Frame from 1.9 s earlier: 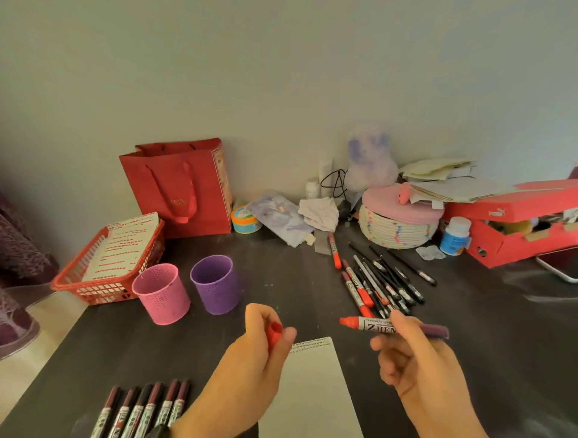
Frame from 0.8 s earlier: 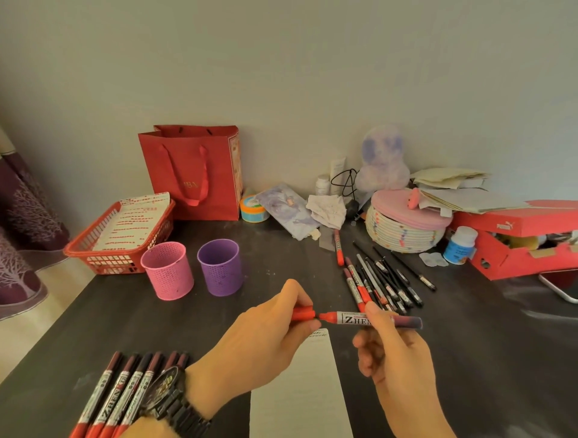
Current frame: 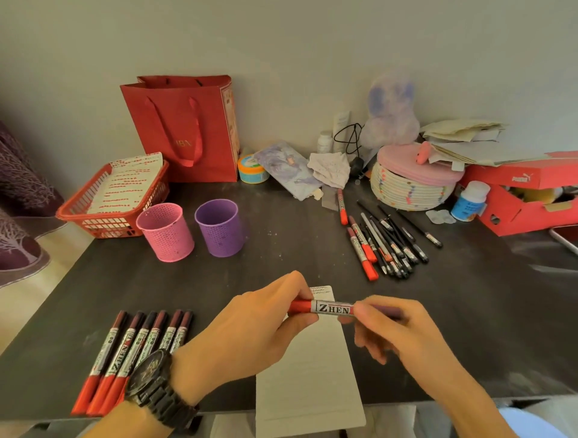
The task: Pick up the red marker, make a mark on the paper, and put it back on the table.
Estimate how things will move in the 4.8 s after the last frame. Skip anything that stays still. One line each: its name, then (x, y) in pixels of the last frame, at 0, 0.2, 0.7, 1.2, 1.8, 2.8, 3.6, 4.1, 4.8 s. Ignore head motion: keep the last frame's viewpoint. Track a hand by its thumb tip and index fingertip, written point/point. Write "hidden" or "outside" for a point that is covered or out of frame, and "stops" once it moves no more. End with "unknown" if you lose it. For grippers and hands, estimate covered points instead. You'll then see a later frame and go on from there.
red marker: (341, 309) (334, 330) (319, 361) (300, 364) (299, 361) (210, 336) (191, 357) (188, 358) (189, 348)
left hand: (318, 322)/(310, 309) (315, 341)/(306, 328) (310, 370)/(299, 356) (262, 285)/(268, 311) (267, 279)/(256, 328) (159, 378)/(163, 353) (156, 374)/(161, 336) (157, 374)/(162, 338) (144, 363)/(158, 329)
right hand: (351, 305)/(337, 313) (337, 328)/(328, 328) (325, 358)/(316, 365) (315, 372)/(294, 371) (313, 367)/(292, 382) (215, 312)/(220, 299) (188, 331)/(203, 301) (188, 329)/(201, 306) (187, 326)/(202, 301)

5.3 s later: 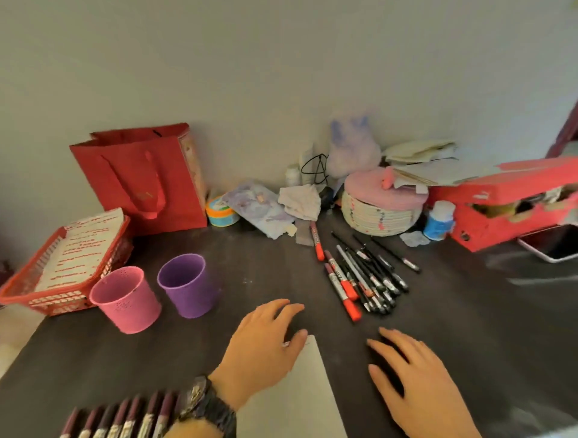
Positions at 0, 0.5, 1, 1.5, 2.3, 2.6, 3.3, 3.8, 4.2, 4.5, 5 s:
red marker: (317, 241) (317, 241) (308, 236) (295, 261) (335, 396) (332, 428) (317, 321) (298, 332) stops
left hand: (302, 330)/(300, 301) (323, 251)/(330, 246) (321, 248)/(322, 250) (301, 281)/(297, 270) (305, 412)/(315, 424) (299, 404)/outside (251, 362)/(243, 357) (261, 373)/(245, 350) (264, 370)/(244, 350) stops
right hand: (372, 376)/(372, 355) (364, 387)/(362, 355) (363, 396)/(364, 364) (367, 361)/(364, 332) (343, 356)/(327, 366) (352, 356)/(368, 409) (335, 289)/(294, 315) (271, 328)/(277, 343) (273, 332)/(280, 347) stops

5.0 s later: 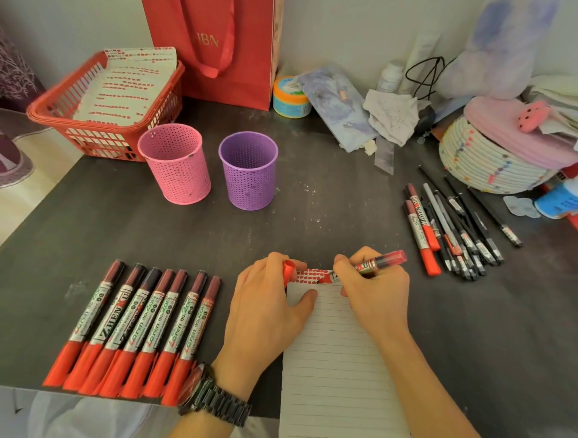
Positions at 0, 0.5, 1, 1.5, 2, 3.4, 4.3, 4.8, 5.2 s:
red marker: (364, 268) (364, 268) (365, 268) (391, 263) (464, 323) (454, 421) (352, 413) outside (370, 409)
left hand: (320, 291)/(301, 264) (320, 290)/(301, 263) (319, 289)/(302, 263) (319, 291)/(303, 267) (303, 279)/(303, 296) (406, 402)/(414, 355) (325, 380)/(303, 377) (334, 327)/(350, 346) (312, 361)/(310, 377)
right hand: (339, 256)/(343, 276) (340, 257)/(346, 279) (341, 256)/(347, 278) (364, 245)/(371, 270) (452, 310)/(429, 303) (462, 421)/(435, 397) (373, 394)/(341, 370) outside/(360, 388) (366, 430)/(354, 369)

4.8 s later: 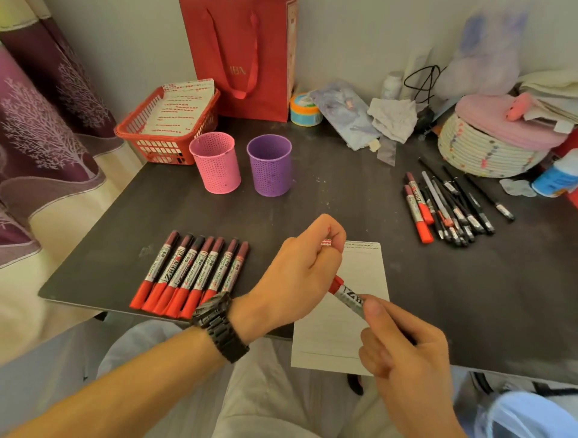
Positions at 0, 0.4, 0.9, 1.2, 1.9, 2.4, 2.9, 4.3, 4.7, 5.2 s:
red marker: (357, 303) (346, 288) (110, 262) (135, 262) (145, 266) (146, 265) (142, 270) stops
red marker: (418, 214) (418, 214) (418, 214) (418, 214) (418, 214) (418, 214) (418, 214) (382, 265) (390, 299) (465, 250)
left hand: (326, 251)/(334, 255) (310, 269)/(311, 289) (101, 268)/(109, 272) (124, 268)/(129, 264) (132, 273)/(137, 266) (138, 275)/(138, 265) (268, 254)/(270, 231) (370, 284)/(377, 266) (358, 271)/(338, 308) (293, 261)/(289, 298)
right hand: (372, 310)/(346, 293) (341, 296)/(336, 266) (221, 281)/(242, 241) (192, 307)/(228, 243) (192, 326)/(225, 247) (193, 328)/(226, 249) (356, 262)/(363, 232) (441, 263)/(436, 251) (414, 256)/(420, 297) (467, 213)/(472, 255)

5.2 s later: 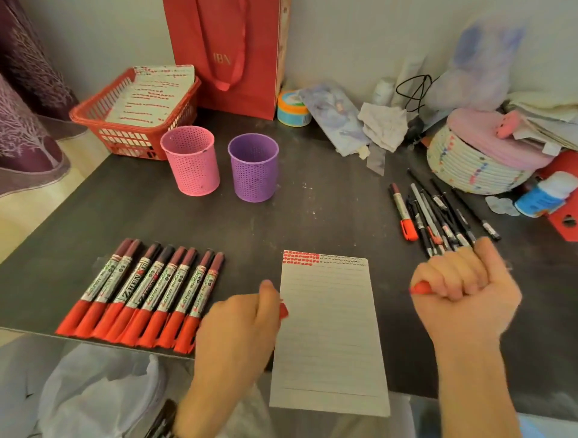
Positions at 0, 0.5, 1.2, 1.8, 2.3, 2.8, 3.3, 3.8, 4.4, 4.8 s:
red marker: (461, 276) (367, 240) (358, 254) (358, 255) (359, 255) (358, 256) (375, 247) (436, 301) (423, 309) (409, 306)
left hand: (276, 282)/(270, 326) (311, 278)/(298, 255) (315, 280)/(297, 254) (314, 281)/(296, 256) (315, 280)/(298, 255) (314, 281)/(295, 256) (314, 281)/(297, 257) (322, 270)/(316, 285) (364, 301)/(361, 286) (377, 306)/(378, 284)
right hand: (468, 239)/(474, 286) (349, 213)/(338, 232) (331, 243)/(337, 258) (330, 244)/(334, 257) (331, 243)/(335, 257) (330, 244)/(335, 256) (347, 223)/(351, 241) (434, 289)/(424, 289) (422, 301)/(411, 300) (416, 298)/(396, 296)

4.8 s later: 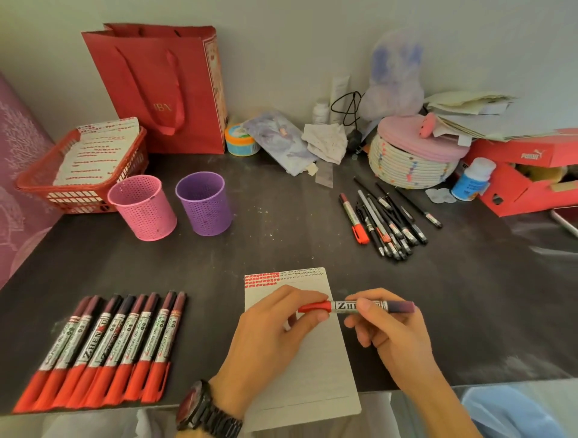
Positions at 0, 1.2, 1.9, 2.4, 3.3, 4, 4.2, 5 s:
red marker: (359, 307) (314, 371) (271, 353) outside (11, 357) (20, 356) (19, 356) (33, 340)
left hand: (327, 313)/(327, 292) (256, 243)/(258, 287) (250, 312)/(272, 314) (1, 348)/(10, 334) (34, 366)/(35, 352) (33, 367)/(36, 352) (32, 367)/(35, 354) (270, 268)/(269, 243)
right hand: (357, 298)/(344, 300) (305, 370)/(300, 355) (281, 355)/(268, 333) (174, 344)/(177, 310) (140, 395)/(161, 330) (141, 400)/(159, 323) (144, 397)/(162, 322) (326, 293)/(333, 264)

